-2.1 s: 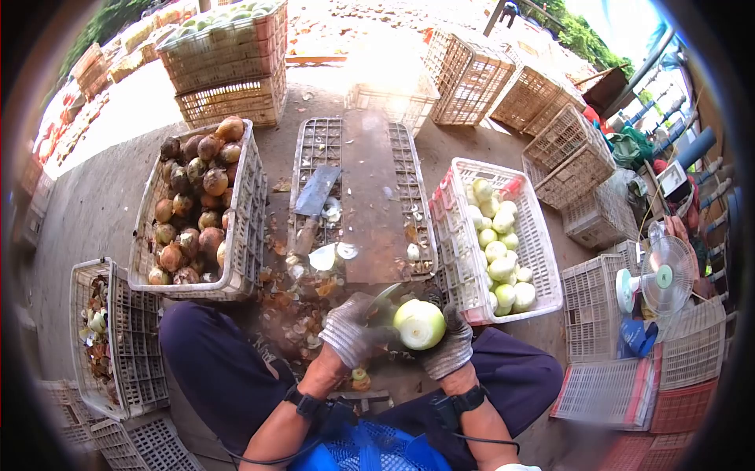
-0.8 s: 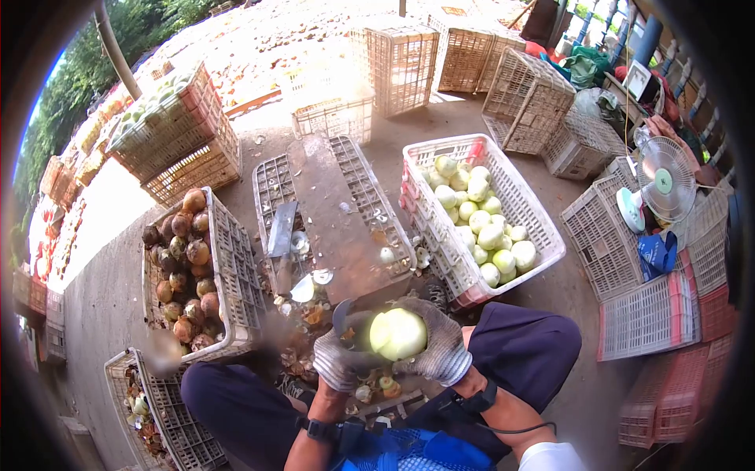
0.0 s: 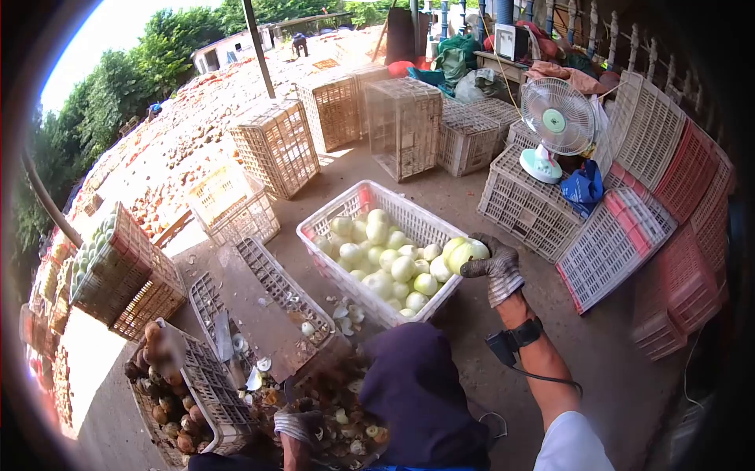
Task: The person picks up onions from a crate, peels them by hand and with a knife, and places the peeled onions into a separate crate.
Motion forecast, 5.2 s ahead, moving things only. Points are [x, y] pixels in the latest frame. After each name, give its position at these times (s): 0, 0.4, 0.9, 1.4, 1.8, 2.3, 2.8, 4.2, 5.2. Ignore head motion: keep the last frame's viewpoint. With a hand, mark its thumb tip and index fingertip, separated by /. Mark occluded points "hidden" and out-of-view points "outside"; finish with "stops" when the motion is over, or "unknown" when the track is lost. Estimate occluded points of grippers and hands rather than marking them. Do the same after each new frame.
peeled pale green onion: [467, 256] [399, 254] hidden hidden hidden hidden hidden hidden hidden
small curved knife: [289, 394] [292, 387] [283, 389] [226, 412] [197, 410] [179, 407] hidden [244, 372] [265, 377]
left hand: [317, 412]/[313, 405] [317, 420]/[322, 411] [317, 409]/[309, 401] [270, 420]/[266, 416] [140, 440]/[134, 437] [185, 418]/[183, 418] [187, 416]/[187, 416] [295, 387]/[291, 382] [293, 393]/[287, 385]
right hand: [459, 269]/[468, 239] [392, 261]/[403, 239] [428, 251]/[427, 252] [323, 293]/[316, 279] [224, 401]/[229, 402] [251, 407]/[253, 404] [263, 411]/[260, 409] [288, 385]/[283, 346] [283, 367]/[285, 339]

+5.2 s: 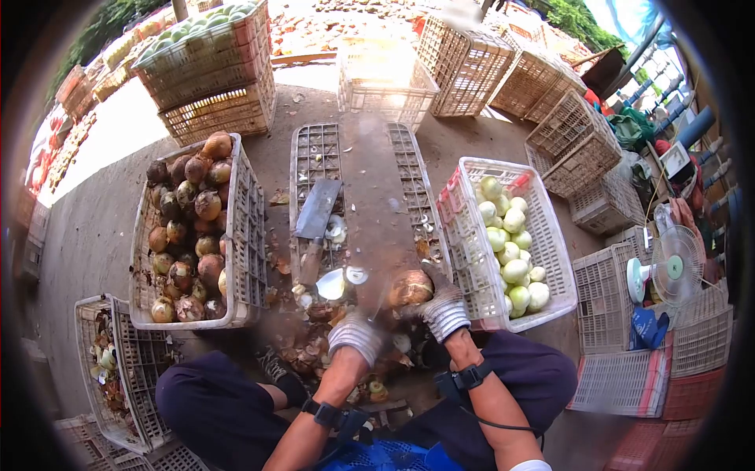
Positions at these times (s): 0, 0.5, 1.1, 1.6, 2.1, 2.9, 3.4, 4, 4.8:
large onion with brown outer skin: [408, 288] [409, 279] [406, 285] [409, 288] [406, 287] [405, 283] [412, 286] [405, 296] [439, 308]
small curved knife: [376, 306] [350, 227] [343, 234] stops
cleaver with wooden handle: [317, 212] [317, 212] [317, 215] [320, 223] [402, 307] [407, 289] [404, 271] [322, 221] [322, 225]
left hand: [382, 336]/[375, 320] [348, 256]/[336, 246] [318, 262]/[309, 257] [315, 275]/[302, 256] [373, 375]/[376, 352] [385, 345]/[382, 339] [390, 341]/[387, 333] [319, 266]/[311, 253] [379, 337]/[377, 320]
right hand: [398, 304]/[418, 274] [399, 290]/[416, 263] [399, 298]/[417, 264] [405, 304]/[421, 267] [414, 292]/[422, 276] [411, 291]/[420, 274] [406, 296]/[417, 276] [394, 315]/[412, 271] [424, 337]/[435, 292]

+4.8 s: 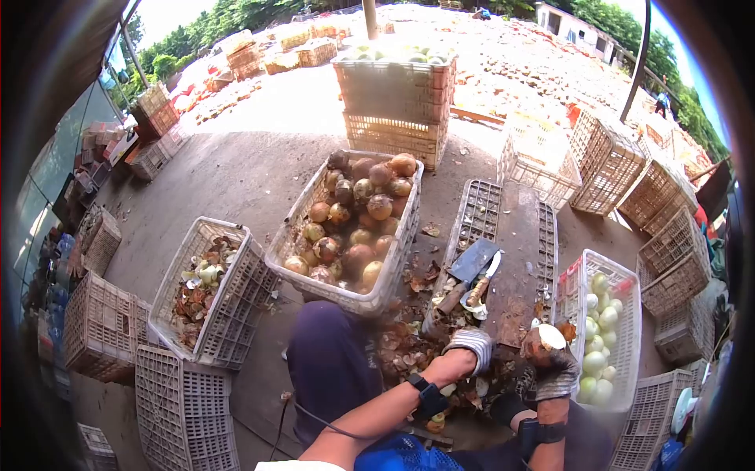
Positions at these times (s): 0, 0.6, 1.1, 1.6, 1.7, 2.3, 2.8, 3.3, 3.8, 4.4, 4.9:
large onion with brown outer skin: [544, 344] [508, 343] [527, 348] [541, 345] [540, 346] [543, 347] [553, 348] [554, 347] [569, 356] [545, 368] [545, 368]
small curved knife: [486, 277] [486, 277] [486, 277] [486, 277] [486, 277] [506, 285] [527, 370] [523, 361] [531, 359] [526, 361] [532, 333]
left hand: [484, 360]/[487, 347] [490, 351]/[494, 331] [474, 303]/[471, 286] [481, 295]/[468, 279] [488, 292]/[478, 280] [496, 318]/[497, 308] [528, 396]/[515, 384] [515, 384]/[505, 374] [518, 371]/[516, 357] [511, 374]/[516, 365] [531, 360]/[525, 346]
right hand: [526, 361]/[544, 333] [503, 358]/[517, 330] [519, 353]/[526, 333] [531, 350]/[537, 340] [527, 352]/[534, 341] [540, 350]/[547, 334] [550, 356]/[554, 345] [541, 362]/[551, 341] [559, 363]/[564, 357] [530, 376]/[543, 347] [559, 361]/[548, 354]

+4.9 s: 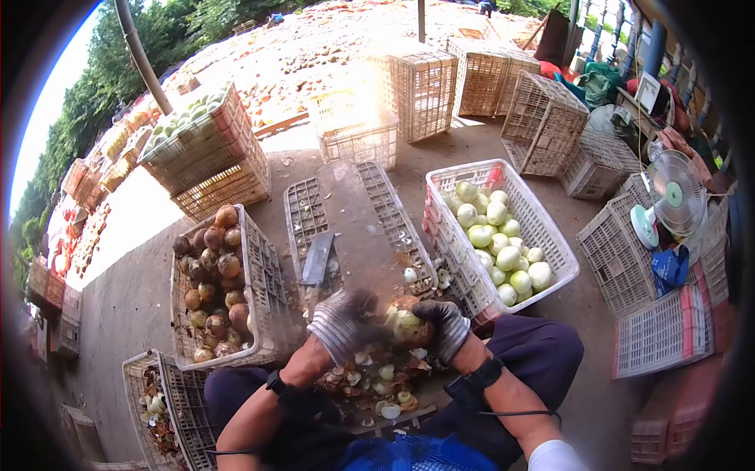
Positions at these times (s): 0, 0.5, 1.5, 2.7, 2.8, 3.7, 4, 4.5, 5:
large onion with brown outer skin: [407, 321] [402, 334] [393, 345] [376, 325] [377, 326] [362, 327] [375, 324] [389, 328] [385, 327]
small curved knife: [379, 297] [364, 271] [366, 281] [320, 301] [319, 303] [312, 301] [321, 300] [319, 306] [356, 311]
left hand: [385, 324]/[368, 316] [365, 317]/[363, 311] [379, 331]/[377, 312] [356, 338]/[350, 314] [358, 339]/[353, 314] [346, 337]/[346, 309] [370, 343]/[355, 315] [364, 341]/[355, 331] [381, 344]/[368, 317]
right hand: [419, 306]/[404, 306] [403, 345]/[389, 326] [399, 379]/[373, 314] [386, 349]/[386, 314] [389, 340]/[383, 315] [414, 309]/[416, 294] [375, 346]/[381, 308] [405, 344]/[386, 313] [396, 342]/[386, 310]

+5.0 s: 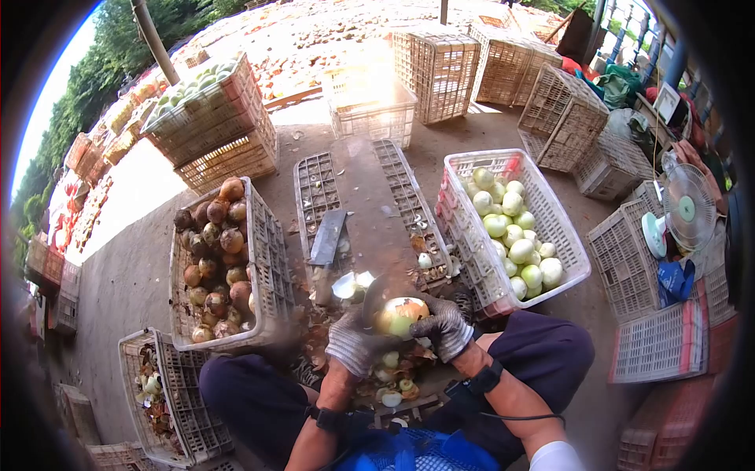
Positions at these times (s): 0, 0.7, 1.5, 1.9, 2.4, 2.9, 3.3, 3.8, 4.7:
large onion with brown outer skin: [402, 318] [407, 333] [405, 316] [422, 309] [434, 295] [435, 296] [438, 295] [441, 305] [426, 315]
small curved knife: [372, 298] [324, 288] [360, 298] [386, 316] [406, 328] [414, 323] [407, 309] [394, 310] [373, 295]
left hand: [397, 336]/[384, 306] [348, 316]/[348, 304] [389, 335]/[386, 317] [390, 350]/[383, 331] [403, 358]/[398, 347] [403, 344]/[399, 323] [406, 330]/[398, 313] [400, 329]/[402, 317] [395, 328]/[393, 318]
right hand: [414, 334]/[402, 299] [421, 351]/[400, 312] [412, 337]/[401, 292] [423, 342]/[420, 280] [443, 320]/[436, 270] [439, 323]/[441, 270] [426, 322]/[446, 270] [442, 339]/[441, 276] [437, 349]/[426, 282]

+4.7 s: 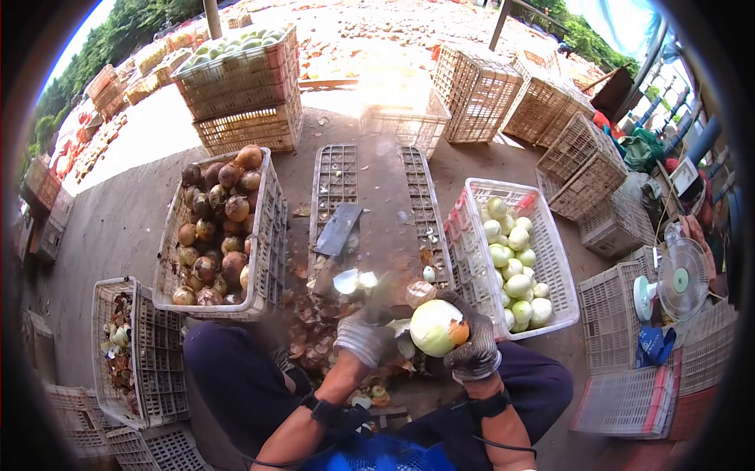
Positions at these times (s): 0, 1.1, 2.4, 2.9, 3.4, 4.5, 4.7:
large onion with brown outer skin: [438, 327] [414, 310] [433, 317] [433, 317] [431, 319] [445, 314] [432, 322]
small curved knife: [380, 297] [367, 288] [416, 332] [417, 331] [415, 328] [395, 303] [381, 290]
left hand: [395, 334]/[395, 324] [403, 331]/[393, 299] [404, 351]/[395, 330] [404, 346]/[396, 332] [397, 342]/[401, 329] [407, 337]/[401, 325] [407, 323]/[405, 305]
right hand: [445, 362]/[442, 296] [435, 333]/[425, 291] [421, 339]/[437, 297] [420, 340]/[437, 299] [418, 341]/[435, 300] [443, 334]/[445, 296] [421, 347]/[435, 300]

